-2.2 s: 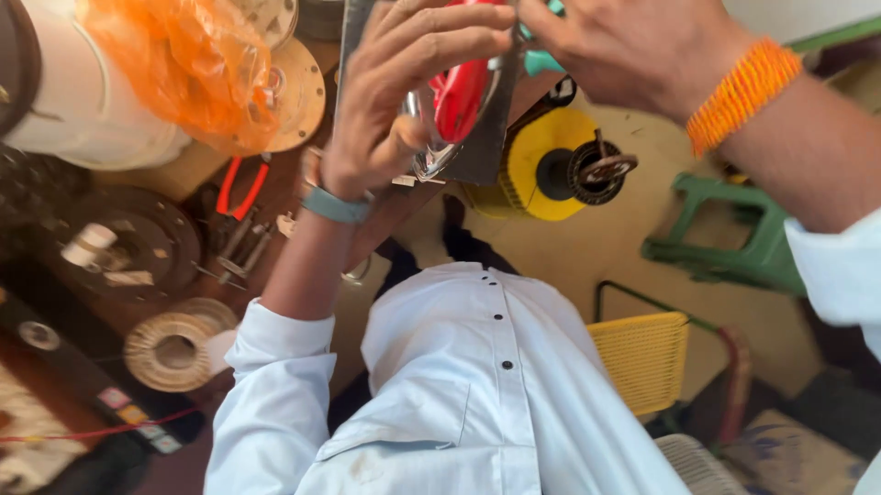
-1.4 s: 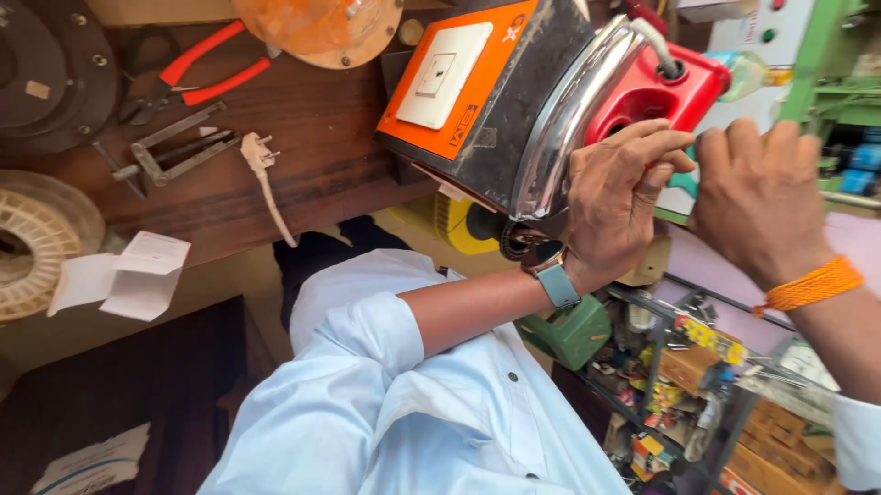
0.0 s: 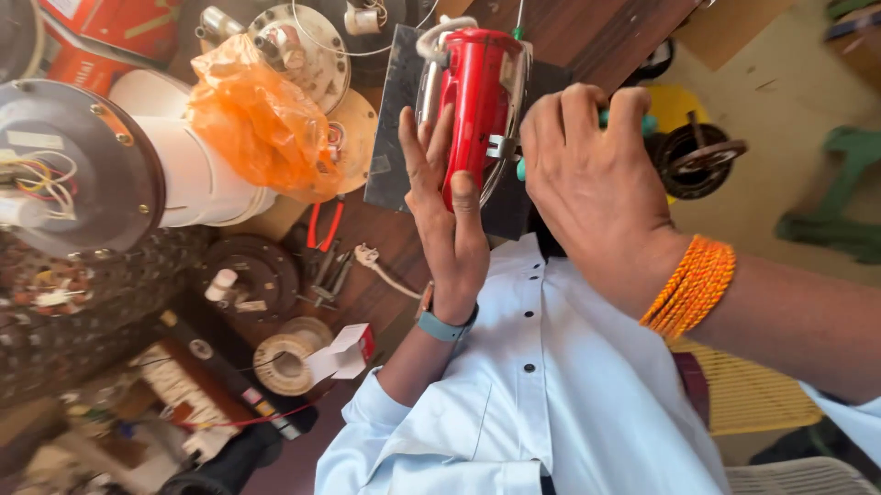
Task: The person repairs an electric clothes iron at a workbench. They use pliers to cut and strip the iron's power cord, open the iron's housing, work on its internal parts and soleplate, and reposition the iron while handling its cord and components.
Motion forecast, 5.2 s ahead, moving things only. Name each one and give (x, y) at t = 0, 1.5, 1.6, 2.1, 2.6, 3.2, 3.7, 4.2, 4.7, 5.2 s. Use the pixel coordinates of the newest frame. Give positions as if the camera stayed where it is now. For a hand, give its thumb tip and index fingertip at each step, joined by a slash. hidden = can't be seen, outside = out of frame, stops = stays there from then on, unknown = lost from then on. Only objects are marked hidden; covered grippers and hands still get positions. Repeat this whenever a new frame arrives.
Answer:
red and chrome clothes iron: (475, 110) (457, 137) (460, 137) (434, 154) (466, 127) (470, 129) (423, 250) (390, 382) (430, 263) (427, 217)
teal-handled pliers: (530, 148) (719, 239) (716, 244) (745, 241) (606, 243) (612, 205) (613, 216) (452, 209) (497, 137) (560, 251)
left hand: (460, 176)/(412, 120) (442, 141)/(431, 82) (442, 135)/(437, 78) (451, 171)/(386, 117) (504, 226)/(454, 186) (488, 214)/(430, 160) (439, 278)/(390, 276) (401, 388)/(373, 396) (440, 270)/(415, 274) (421, 242)/(412, 221)
right hand: (560, 151)/(565, 102) (714, 272)/(704, 234) (714, 277)/(699, 242) (740, 275)/(723, 244) (643, 291)/(579, 246) (631, 236)/(584, 206) (639, 251)/(589, 217) (449, 225)/(437, 202) (494, 150)/(481, 115) (573, 286)/(554, 243)

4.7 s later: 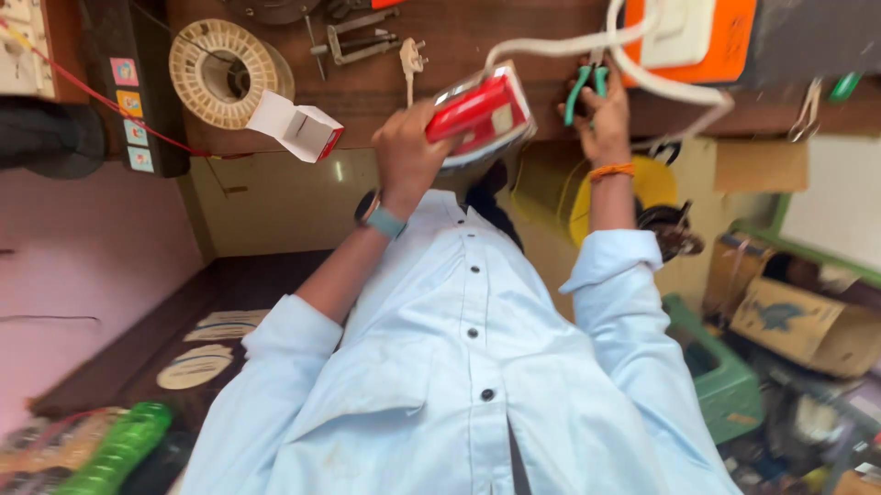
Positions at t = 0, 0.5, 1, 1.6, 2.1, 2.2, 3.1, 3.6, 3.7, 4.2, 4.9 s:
red and chrome clothes iron: (479, 115) (503, 75) (502, 86) stops
teal-handled pliers: (592, 76) (545, 214) (460, 145) (458, 128) (467, 128) (466, 129) (466, 129) (463, 130) (461, 129) (456, 125) (457, 118)
left hand: (462, 136)/(437, 117) (452, 99)/(468, 69) (440, 168)/(430, 130) (437, 152)/(431, 139) (459, 171)/(454, 144) (459, 175)/(449, 140) (439, 166)/(408, 150) (432, 162)/(401, 145) (429, 159)/(396, 141) (426, 150)/(374, 106) (440, 142)/(387, 84)
right hand: (580, 84)/(598, 44) (534, 248)/(543, 204) (460, 162)/(455, 127) (455, 144)/(453, 129) (461, 143)/(457, 134) (460, 147)/(457, 133) (458, 156)/(452, 129) (459, 155)/(455, 131) (457, 148)/(454, 131) (460, 129)/(448, 138) (473, 114)/(476, 134)

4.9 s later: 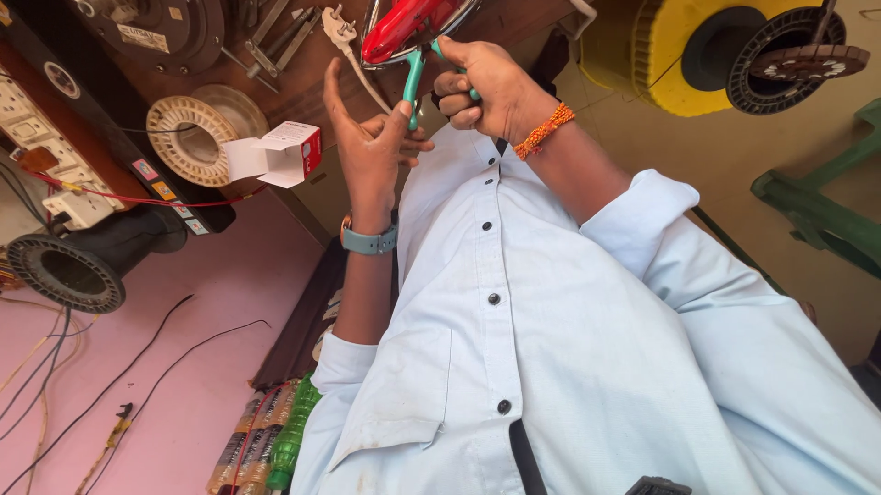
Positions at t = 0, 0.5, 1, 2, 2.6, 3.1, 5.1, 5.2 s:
red and chrome clothes iron: (410, 19) (410, 19) (410, 19) (410, 19) (410, 19) (410, 19) (366, 73) (375, 55)
teal-handled pliers: (425, 55) (426, 61) (427, 63) (423, 71) (428, 66) (426, 69) (450, 90) (425, 76)
left hand: (404, 104)/(330, 65) (404, 102)/(332, 61) (411, 106)/(351, 68) (406, 107)/(330, 61) (403, 107)/(327, 66) (404, 113)/(320, 73) (378, 72)/(362, 61) (382, 62)/(364, 39)
right hand: (442, 39)/(453, 63) (436, 50)/(437, 76) (436, 68)/(415, 88) (434, 92)/(415, 68) (439, 84)/(419, 97) (438, 67)/(392, 90) (450, 73)/(421, 98) (435, 106)/(402, 99)

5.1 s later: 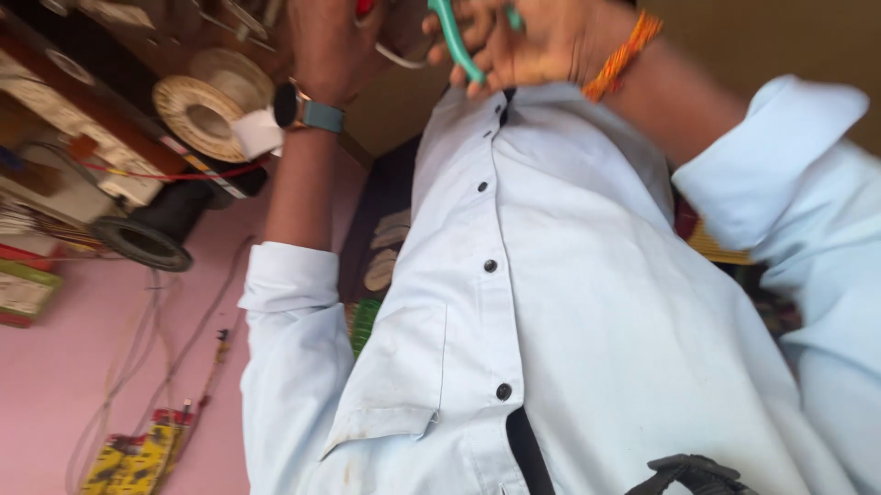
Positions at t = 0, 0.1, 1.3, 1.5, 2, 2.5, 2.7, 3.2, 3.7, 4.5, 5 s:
red and chrome clothes iron: (366, 8) outside outside outside outside outside outside outside outside outside outside
teal-handled pliers: (465, 21) (433, 9) (415, 26) (403, 22) (397, 13) (398, 7) (391, 9) (396, 11) (419, 12) (410, 7) (409, 10)
left hand: outside outside (392, 68)/(371, 35) (387, 77)/(371, 54) (378, 61)/(322, 5) (375, 48)/outside (369, 49)/outside (359, 47)/outside (393, 7)/outside (371, 8)/outside outside
right hand: outside/(432, 35) (447, 48)/(409, 41) (436, 86)/(403, 41) (404, 67)/(392, 46) (408, 67)/(392, 12) (396, 46)/(384, 22) (386, 46)/(374, 36) outside/(365, 25) (420, 25)/(400, 38) (414, 18)/(379, 36) (435, 1)/(390, 29)

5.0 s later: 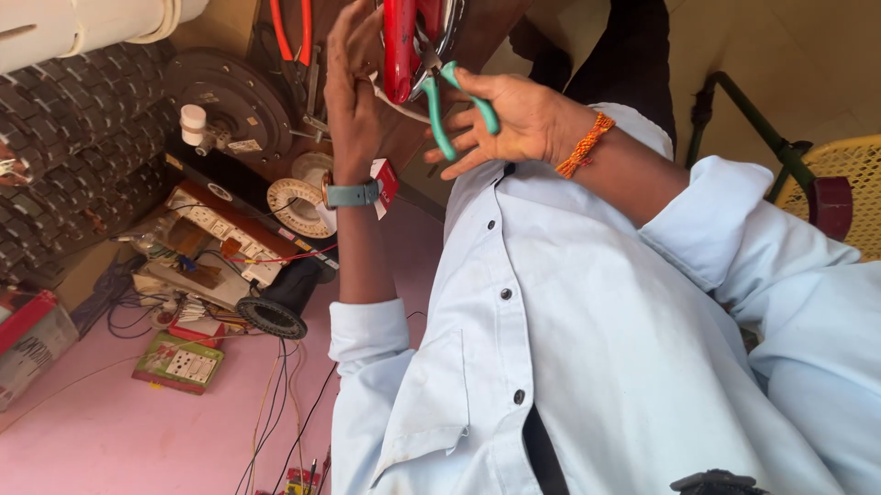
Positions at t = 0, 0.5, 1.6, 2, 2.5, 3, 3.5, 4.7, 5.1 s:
red and chrome clothes iron: (413, 39) (409, 32) (413, 43) (410, 40) (416, 22) (423, 21) (412, 40) (419, 32) (420, 34)
teal-handled pliers: (439, 80) (430, 84) (429, 91) (435, 92) (483, 23) (435, 86) (430, 93) (445, 92) (444, 91)
left hand: (366, 80)/(351, 17) (391, 72)/(358, 11) (386, 109)/(389, 33) (412, 90)/(366, 48) (421, 83)/(401, 20) (405, 78)/(366, 29) (390, 80)/(373, 45) (427, 64)/(341, 10) (432, 71)/(369, 0)
right hand: (457, 66)/(429, 100) (452, 75)/(423, 91) (445, 70)/(407, 124) (444, 69)/(424, 128) (460, 2)/(505, 60) (440, 102)/(425, 112) (434, 105)/(420, 114) (446, 114)/(437, 119) (456, 76)/(432, 106)

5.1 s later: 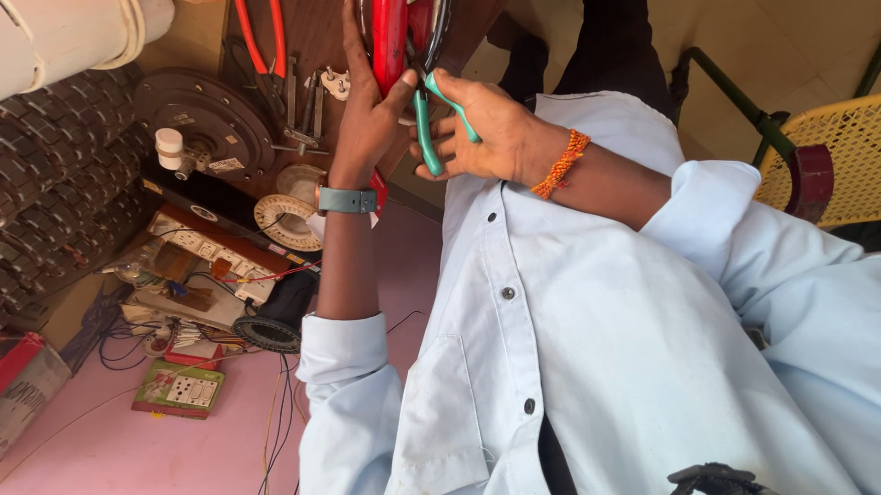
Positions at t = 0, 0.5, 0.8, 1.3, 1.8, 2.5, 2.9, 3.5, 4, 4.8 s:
red and chrome clothes iron: (401, 36) (395, 35) (392, 31) (387, 33) (389, 23) (390, 20) (392, 30) (388, 42) (386, 30) (388, 46)
teal-handled pliers: (428, 91) (440, 25) (436, 74) (458, 91) (410, 88) (406, 87) (408, 90) (445, 43) (405, 88) (443, 47)
left hand: (415, 71)/(344, 2) (412, 87)/(366, 16) (410, 88)/(357, 7) (371, 72)/(286, 15) (377, 54)/(309, 23) (395, 65)/outside (401, 70)/(304, 0) (410, 81)/outside (386, 76)/(294, 8) (413, 93)/outside
right hand: (440, 75)/(417, 107) (437, 41)/(447, 59) (448, 91)/(435, 87) (476, 116)/(453, 90) (420, 110)/(410, 94) (408, 98)/(392, 99) (420, 73)/(396, 107) (428, 46)/(436, 67) (411, 82)/(399, 96) (434, 68)/(450, 81)

